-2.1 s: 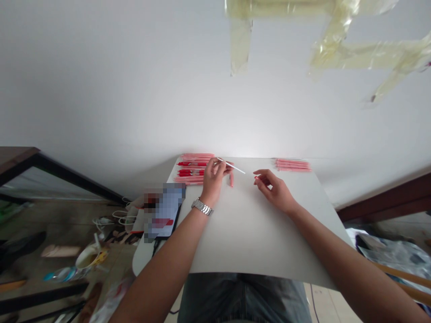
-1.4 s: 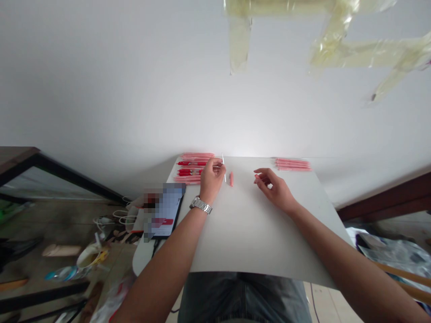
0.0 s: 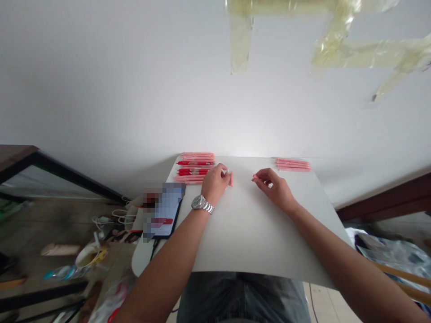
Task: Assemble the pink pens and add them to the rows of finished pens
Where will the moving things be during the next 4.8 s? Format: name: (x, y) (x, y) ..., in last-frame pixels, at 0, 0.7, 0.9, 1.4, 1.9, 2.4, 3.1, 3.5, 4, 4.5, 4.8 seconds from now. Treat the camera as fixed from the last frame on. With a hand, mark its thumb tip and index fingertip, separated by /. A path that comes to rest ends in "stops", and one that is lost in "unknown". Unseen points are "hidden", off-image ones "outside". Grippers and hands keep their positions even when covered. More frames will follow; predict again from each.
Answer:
pink pen barrel: (259, 179) (259, 180) (258, 181) (253, 177) stops
small pink pen end plug: (253, 179) (252, 179) (250, 181) (243, 177) (241, 173) (240, 173) (240, 175) hidden hidden hidden hidden
left hand: (229, 174)/(228, 172) (245, 180)/(247, 176) (249, 183)/(251, 181) (245, 177)/(246, 177) (241, 174)/(243, 173) (241, 174)/(242, 173) (239, 176)/(241, 175) (238, 179)/(240, 172) (238, 179)/(239, 175) (237, 179)/(237, 176) (237, 179)/(236, 178)

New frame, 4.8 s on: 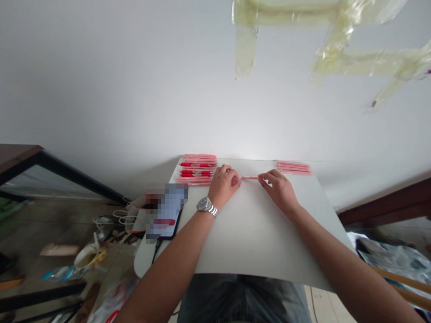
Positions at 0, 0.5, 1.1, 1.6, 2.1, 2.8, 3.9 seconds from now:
left hand: (238, 181)/(238, 180) (239, 180)/(238, 179) (242, 178)/(243, 173) (243, 178)/(244, 176) (242, 179)/(244, 173) (231, 172)/(233, 169) (232, 173)/(234, 170)

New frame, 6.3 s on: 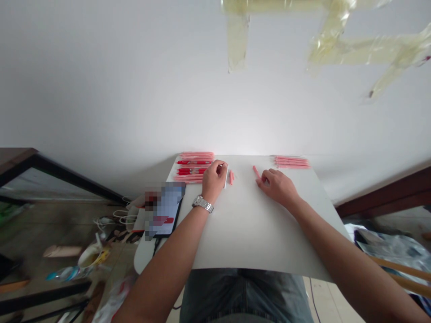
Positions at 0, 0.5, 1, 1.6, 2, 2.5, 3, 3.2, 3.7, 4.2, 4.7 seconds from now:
left hand: (225, 166)/(228, 168) (225, 166)/(227, 169) (227, 171)/(225, 176) (226, 172)/(225, 175) (225, 171)/(225, 174) (224, 169)/(226, 171) (226, 168)/(226, 171) (226, 168)/(226, 171) (234, 171)/(235, 171) (243, 178)/(245, 177) (243, 178)/(244, 177)
right hand: (259, 180)/(265, 183) (259, 177)/(266, 181) (262, 174)/(268, 179) (267, 172)/(270, 178) (266, 172)/(270, 179) (267, 171)/(267, 173) (256, 175)/(259, 173) (257, 174)/(260, 176) (259, 175)/(259, 175) (255, 179)/(253, 179) (256, 180)/(253, 175)

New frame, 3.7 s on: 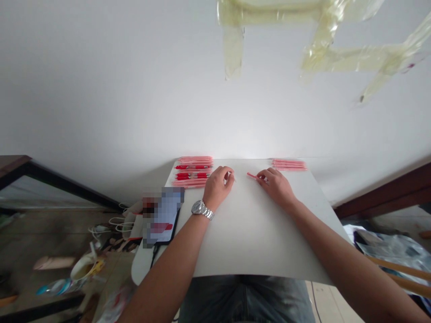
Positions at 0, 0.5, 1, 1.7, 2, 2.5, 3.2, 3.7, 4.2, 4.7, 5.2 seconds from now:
small pink pen end plug: (235, 180) hidden hidden hidden hidden hidden (236, 174) (240, 174) stops
left hand: (232, 175)/(234, 175) (242, 182)/(244, 180) (241, 181)/(243, 181) (237, 183)/(234, 177) (237, 183)/(235, 179) (237, 185)/(237, 180) (236, 171)/(235, 172) (240, 173)/(238, 173) (240, 174)/(240, 174) stops

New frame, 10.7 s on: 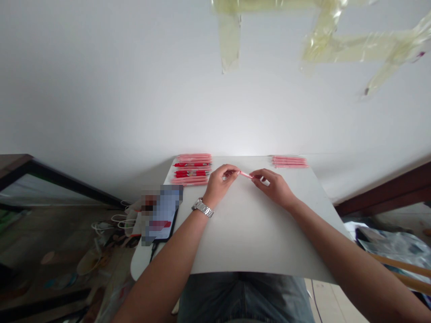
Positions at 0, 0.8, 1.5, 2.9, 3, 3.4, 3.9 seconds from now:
pink pen barrel: (249, 176) (251, 174) (258, 172) (262, 168) stops
small pink pen end plug: (240, 172) (244, 168) (260, 167) hidden hidden hidden hidden
left hand: (239, 172)/(240, 172) (234, 169)/(235, 169) (222, 168)/(224, 169) (225, 171)/(225, 172) (225, 172)/(226, 172) (225, 175)/(225, 174) (225, 176)/(224, 177)
right hand: (255, 179)/(251, 178) (255, 178)/(253, 177) (255, 177)/(259, 176) (262, 170)/(269, 163) stops

